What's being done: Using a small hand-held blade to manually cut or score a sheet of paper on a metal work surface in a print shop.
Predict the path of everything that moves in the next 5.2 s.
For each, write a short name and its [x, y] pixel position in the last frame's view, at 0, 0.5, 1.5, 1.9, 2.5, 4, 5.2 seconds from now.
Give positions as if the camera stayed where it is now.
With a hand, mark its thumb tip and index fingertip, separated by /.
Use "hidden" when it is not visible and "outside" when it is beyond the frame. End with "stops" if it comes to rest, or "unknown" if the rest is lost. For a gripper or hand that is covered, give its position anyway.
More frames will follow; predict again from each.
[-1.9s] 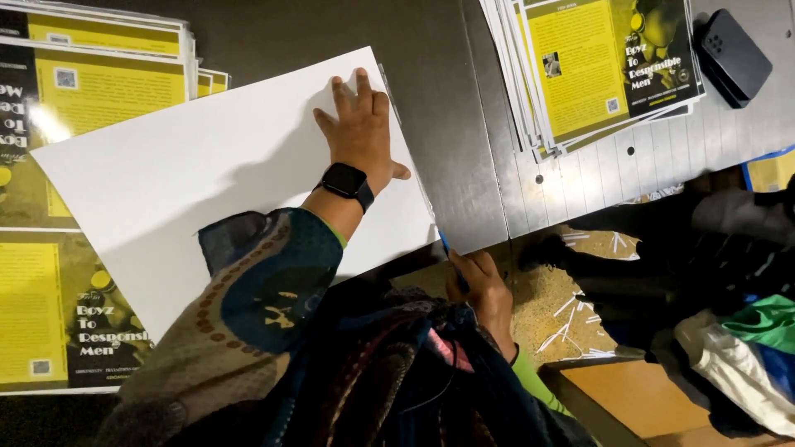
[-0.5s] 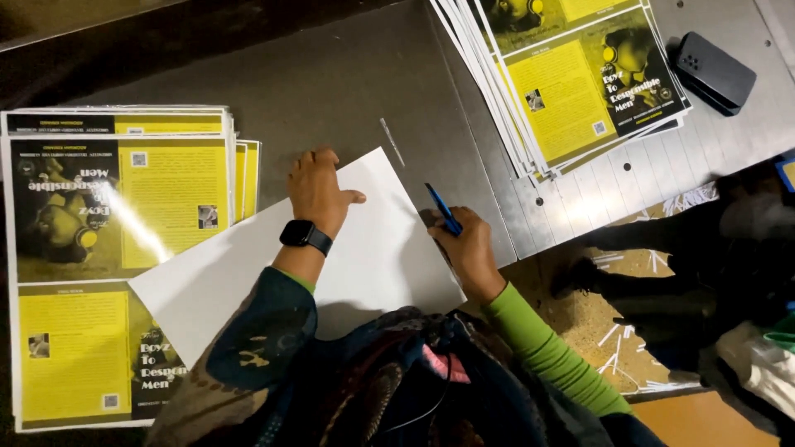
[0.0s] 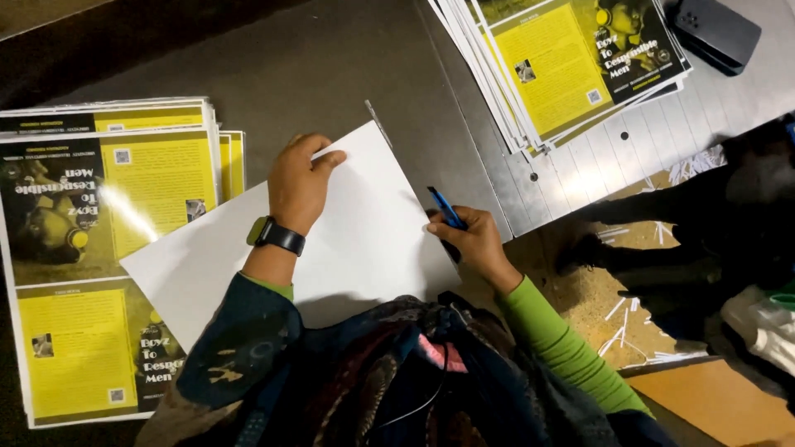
blue utility knife: [448, 210] [473, 248] [559, 251] [561, 235] [561, 232] [462, 226] [454, 210]
yellow printed sheet with white back: [296, 271] [315, 274] [348, 273] [320, 255] [301, 254] [304, 262] [294, 257]
left hand: [344, 152]/[333, 152] [364, 157]/[353, 159] [409, 174]/[399, 171] [366, 136]/[353, 133] [363, 143]/[346, 122] [362, 142]/[345, 133] [360, 139]/[348, 128]
right hand: [427, 225]/[432, 221] [441, 268]/[457, 251] [511, 242]/[514, 243] [542, 251]/[546, 230] [547, 241]/[549, 212] [460, 239]/[457, 216] [458, 221]/[450, 201]

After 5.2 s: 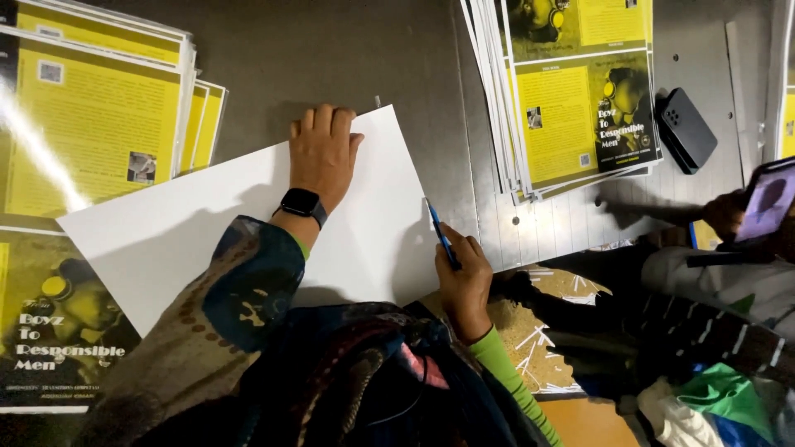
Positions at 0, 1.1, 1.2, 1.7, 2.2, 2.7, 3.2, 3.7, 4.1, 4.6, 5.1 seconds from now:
blue utility knife: [442, 236] [444, 229] [442, 227] [441, 223] [442, 223] [450, 247] [456, 262] [463, 279] [468, 300] [489, 313] [426, 296]
yellow printed sheet with white back: [255, 248] [259, 239] [258, 240] [258, 239] [257, 238] [260, 239] [266, 241] [273, 241] [273, 243] [281, 246] [274, 245]
left hand: [361, 135]/[351, 120] [414, 231]/[427, 207] [412, 233]/[426, 209] [412, 234]/[425, 209] [412, 233]/[423, 209] [416, 233]/[424, 210] [417, 231]/[426, 212] [418, 231]/[426, 212] [415, 231]/[425, 212] [406, 318]/[417, 262] [356, 307]/[392, 279]
right hand: [442, 248]/[441, 226] [445, 241]/[443, 219] [444, 240]/[442, 218] [443, 236]/[441, 214] [445, 239]/[441, 220] [452, 263]/[448, 244] [458, 288]/[456, 266] [468, 305]/[465, 286] [473, 324]/[471, 315] [484, 316]/[485, 309] [453, 302]/[438, 262]

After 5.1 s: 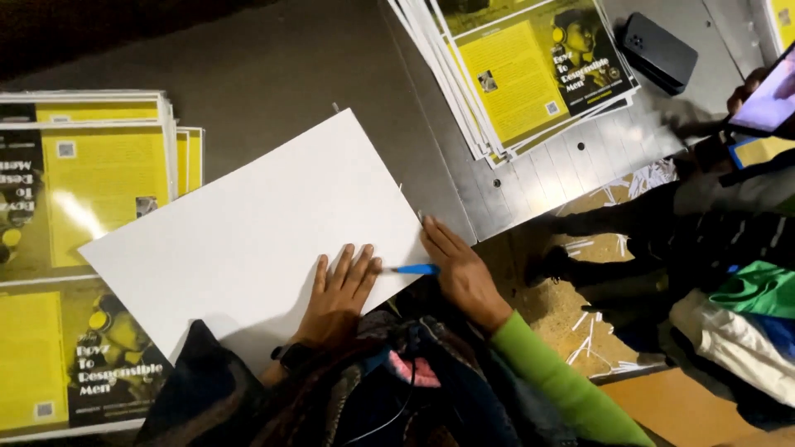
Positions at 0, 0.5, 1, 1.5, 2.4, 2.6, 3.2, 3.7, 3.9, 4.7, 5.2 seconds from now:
blue utility knife: [416, 269] [506, 280] [476, 276] [461, 305] [532, 300] [443, 234] [363, 181] [506, 289] [468, 229] [485, 298] [535, 238]
yellow printed sheet with white back: [263, 248] [265, 258] [283, 255] [289, 254] [290, 257] [288, 255] [181, 313] [200, 282] [208, 277] [175, 278] [235, 232]
thin clear trimmed strip: [335, 108] [335, 108] [335, 108] [335, 108] [335, 108] [335, 108] [353, 131] [361, 136] [361, 136] hidden hidden
left hand: [357, 296]/[381, 261] [404, 248]/[384, 196] [355, 213]/[365, 185] [368, 212]/[386, 202] [343, 194]/[347, 149] [279, 213]/[248, 163] [141, 231]/[134, 222] [125, 231]/[125, 205] [144, 231]/[130, 207] [122, 234]/[133, 214] [213, 161]/[202, 143]
right hand: [443, 270]/[421, 236] [472, 279]/[476, 267] [435, 276]/[441, 274] [482, 295]/[466, 281] [521, 292]/[515, 264] [442, 237]/[427, 207] [373, 177]/[348, 155] [507, 299]/[502, 301] [469, 238]/[455, 211] [491, 311]/[468, 287] [521, 279]/[539, 224]

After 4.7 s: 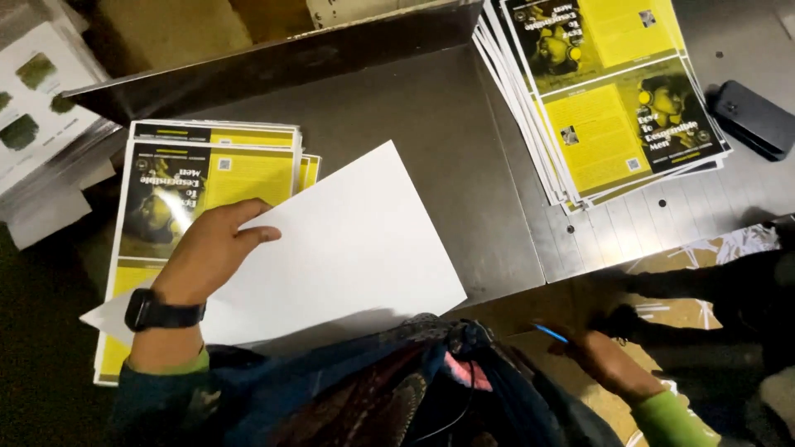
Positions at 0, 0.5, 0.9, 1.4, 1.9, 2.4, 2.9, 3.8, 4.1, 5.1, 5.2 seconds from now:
blue utility knife: [553, 335] [610, 281] [464, 205] [456, 196] [458, 200] [472, 231] [525, 239] [528, 277] [600, 312] [636, 321] [627, 325]
yellow printed sheet with white back: [298, 273] [333, 245] [333, 231] [323, 237] [324, 239] [323, 237] [331, 235] [355, 259] [370, 271] [404, 284] [406, 272]
left hand: [276, 233]/[282, 219] [328, 185]/[321, 170] [344, 186]/[363, 160] [423, 228]/[436, 183] [421, 227]/[436, 185] [426, 231]/[435, 183] [369, 179]/[344, 144] [353, 195]/[344, 195] [379, 207]/[370, 209] [402, 227]/[393, 225] [399, 225]/[391, 225]
right hand: [558, 349]/[535, 323] [593, 320]/[614, 268] [463, 219]/[467, 205] [459, 207]/[458, 191] [462, 211]/[457, 196] [478, 245]/[474, 228] [523, 259]/[525, 254] [506, 296]/[516, 289] [575, 324]/[583, 308] [607, 326]/[632, 313] [614, 332]/[625, 311]

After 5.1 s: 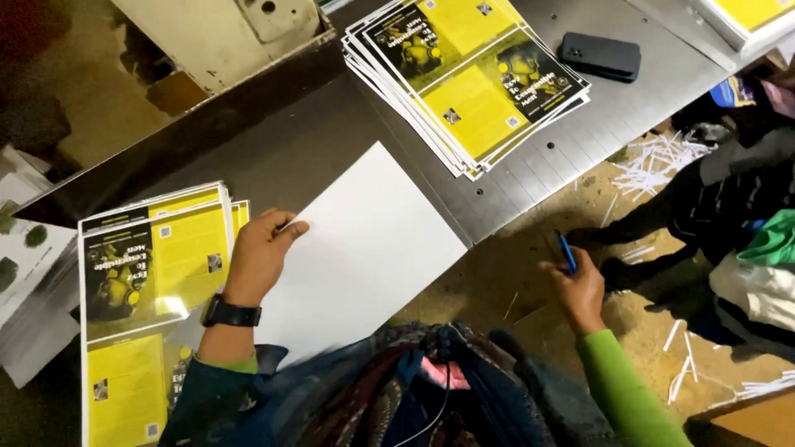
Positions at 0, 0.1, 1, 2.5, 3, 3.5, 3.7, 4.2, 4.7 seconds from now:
blue utility knife: [568, 253] [563, 260] [532, 254] [510, 224] [515, 236] [514, 231] [514, 234] [518, 225] [501, 233]
yellow printed sheet with white back: [329, 276] [328, 265] [284, 107] [363, 158] [372, 158] [352, 142] [320, 153] [302, 149] [339, 204]
left hand: [306, 224]/[302, 226] [302, 223]/[299, 227] [190, 190]/[202, 197] [297, 208]/[277, 171] [261, 202]/[270, 177] [263, 211]/[250, 195] [234, 222]/[221, 208] [214, 224]/[196, 208] [271, 284]/[305, 284]
right hand: [544, 267]/[564, 248] [554, 271]/[557, 248] [497, 264]/[491, 255] [465, 233]/[474, 217] [473, 242]/[490, 229] [478, 238]/[480, 221] [478, 238]/[475, 223] [482, 233]/[474, 224] [513, 212]/[464, 234]

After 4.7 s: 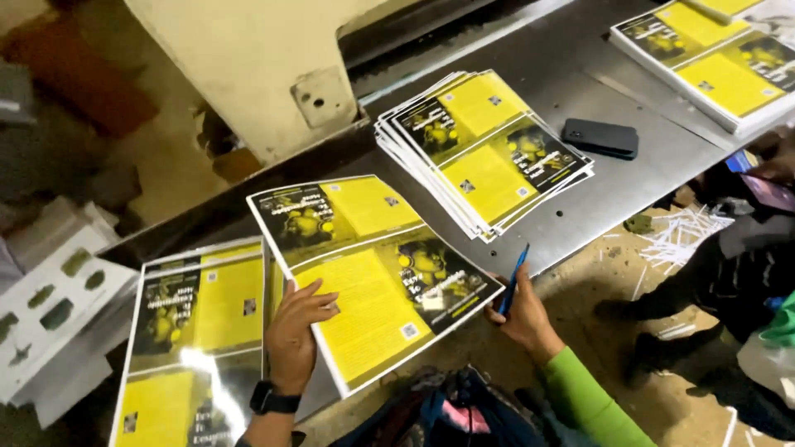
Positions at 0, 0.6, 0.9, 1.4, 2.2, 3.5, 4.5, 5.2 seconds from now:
blue utility knife: [513, 283] [508, 286] [521, 285] [582, 247] [607, 149] [500, 284] [380, 256] [434, 228]
yellow printed sheet with white back: [366, 248] [382, 253] [399, 236] [458, 186] [490, 129] [447, 138] stops
yellow printed sheet with white back: [195, 360] [195, 360] [195, 360] [195, 360] [195, 360] [52, 370] [147, 334] [138, 227]
left hand: [305, 312]/[333, 315] [321, 337]/[330, 318] [332, 328]/[334, 311] [376, 352]/[358, 314] [383, 357]/[363, 317] [273, 342]/[229, 332] [309, 392]/[310, 366] [210, 332]/[209, 323]
right hand: [523, 264]/[478, 283] [474, 301]/[482, 305] [485, 296]/[493, 300] [545, 246]/[553, 246] [572, 159]/[587, 160] [479, 302]/[480, 295] [358, 282]/[368, 274] [402, 241]/[411, 235]

